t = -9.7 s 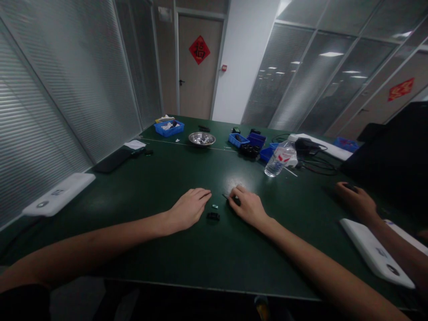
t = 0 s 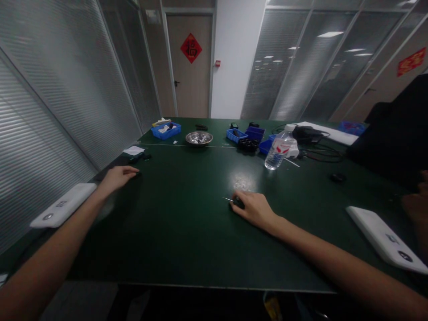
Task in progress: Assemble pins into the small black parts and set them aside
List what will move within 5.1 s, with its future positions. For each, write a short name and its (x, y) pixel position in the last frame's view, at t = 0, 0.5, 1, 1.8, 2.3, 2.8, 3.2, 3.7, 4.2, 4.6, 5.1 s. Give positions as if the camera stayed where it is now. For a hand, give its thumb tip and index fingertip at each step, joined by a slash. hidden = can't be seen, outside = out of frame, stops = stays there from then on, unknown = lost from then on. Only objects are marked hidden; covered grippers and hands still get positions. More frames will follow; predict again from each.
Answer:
thin metal pin: (229, 200) (222, 210) (221, 210) (220, 211) (220, 213) (219, 216) (218, 219) (218, 218) (219, 220) hidden hidden
small black plastic part: hidden (210, 208) (211, 210) (210, 211) (211, 214) (212, 216) (213, 220) (214, 219) (214, 220) (212, 219) (211, 212)
left hand: (138, 175)/(139, 172) (215, 213)/(222, 204) (213, 215)/(218, 210) (213, 217)/(219, 212) (214, 220)/(221, 213) (214, 222)/(221, 216) (215, 226)/(220, 222) (215, 224)/(222, 221) (216, 225)/(217, 227) (217, 226)/(221, 223) (217, 221)/(221, 209)
right hand: (232, 205)/(233, 201) (224, 215)/(229, 212) (226, 214)/(229, 210) (226, 217)/(225, 215) (225, 219)/(224, 218) (225, 221)/(223, 220) (224, 225)/(222, 221) (224, 224)/(221, 217) (224, 225)/(217, 218) (226, 226)/(215, 219) (228, 218)/(219, 212)

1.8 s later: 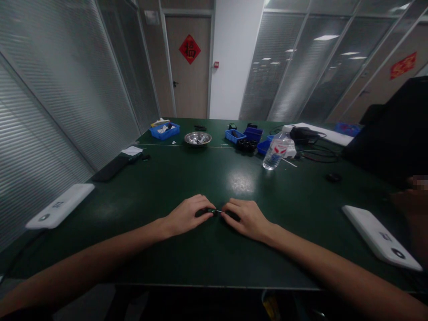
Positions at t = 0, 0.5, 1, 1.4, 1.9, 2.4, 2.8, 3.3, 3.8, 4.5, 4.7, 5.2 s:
small black plastic part: (209, 210) (210, 213) (211, 215) (212, 219) (213, 218) (213, 219) (211, 218) (210, 211) stops
left hand: (212, 216)/(217, 211) (212, 219)/(220, 212) (213, 221)/(220, 214) (214, 225)/(219, 221) (214, 223)/(221, 219) (215, 224)/(216, 226) (216, 224)/(220, 222) (215, 219)/(220, 208) (211, 218)/(213, 214) (209, 218)/(213, 200) (210, 218)/(212, 196) (212, 218)/(214, 214)
right hand: (225, 216)/(224, 214) (224, 218)/(223, 217) (223, 220)/(222, 218) (223, 224)/(221, 220) (223, 223)/(220, 216) (223, 224)/(216, 217) (225, 225)/(214, 218) (227, 217)/(218, 211) (227, 217)/(216, 207) (230, 209)/(221, 199) (231, 207)/(223, 200) (230, 205)/(225, 200)

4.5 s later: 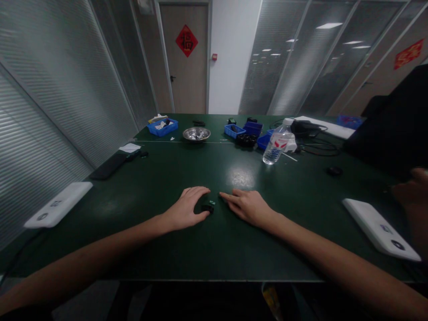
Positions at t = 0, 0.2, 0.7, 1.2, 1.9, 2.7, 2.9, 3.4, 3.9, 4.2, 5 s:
small black plastic part: (208, 207) (208, 207) (210, 206) (162, 176) hidden hidden hidden hidden hidden hidden hidden
left hand: (209, 213)/(212, 195) (210, 213)/(212, 191) (211, 213)/(214, 210) (163, 180)/(166, 175) (126, 171)/(127, 166) (124, 170)/(126, 167) (124, 170)/(125, 167) (121, 171)/(127, 167) (123, 169)/(126, 167) (123, 169)/(124, 167) (125, 170)/(122, 172)

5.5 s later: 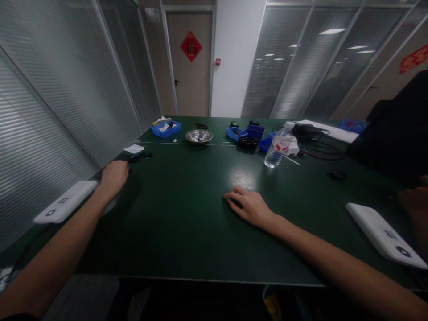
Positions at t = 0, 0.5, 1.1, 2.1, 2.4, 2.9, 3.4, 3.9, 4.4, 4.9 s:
left hand: (129, 170)/(126, 172) (131, 170)/(133, 168) (217, 209)/(225, 202) (217, 210)/(219, 206) (217, 210)/(218, 206) (217, 210)/(218, 206) (218, 211)/(219, 207) (218, 213)/(223, 209) stops
right hand: (230, 203)/(224, 197) (231, 202)/(225, 196) (233, 203)/(226, 198) (233, 206)/(232, 204) (232, 208)/(231, 206) (232, 210)/(231, 207) (232, 210)/(231, 208) (232, 211)/(230, 208) (231, 213)/(229, 210) (230, 214)/(228, 212)

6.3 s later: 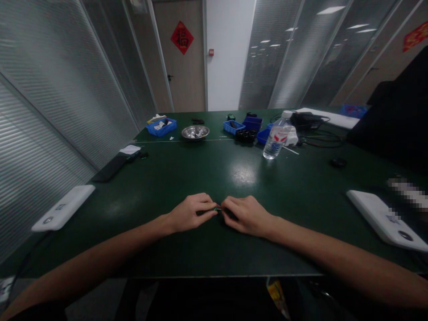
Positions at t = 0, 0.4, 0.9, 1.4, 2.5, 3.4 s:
thin metal pin: (219, 210) (219, 206) (219, 205) (219, 204) (223, 199) (224, 200)
small black plastic part: (217, 211) (216, 210) (215, 211) (215, 211) (209, 203) (178, 177)
left hand: (216, 215)/(223, 211) (216, 211)/(223, 206) (213, 203)/(220, 201) (207, 197)/(215, 193) (212, 208)/(214, 201) (177, 180)/(183, 174)
right hand: (225, 215)/(225, 213) (224, 211)/(224, 208) (225, 210)/(224, 207) (225, 210)/(225, 207) (228, 203)/(229, 201) (230, 203)/(230, 201)

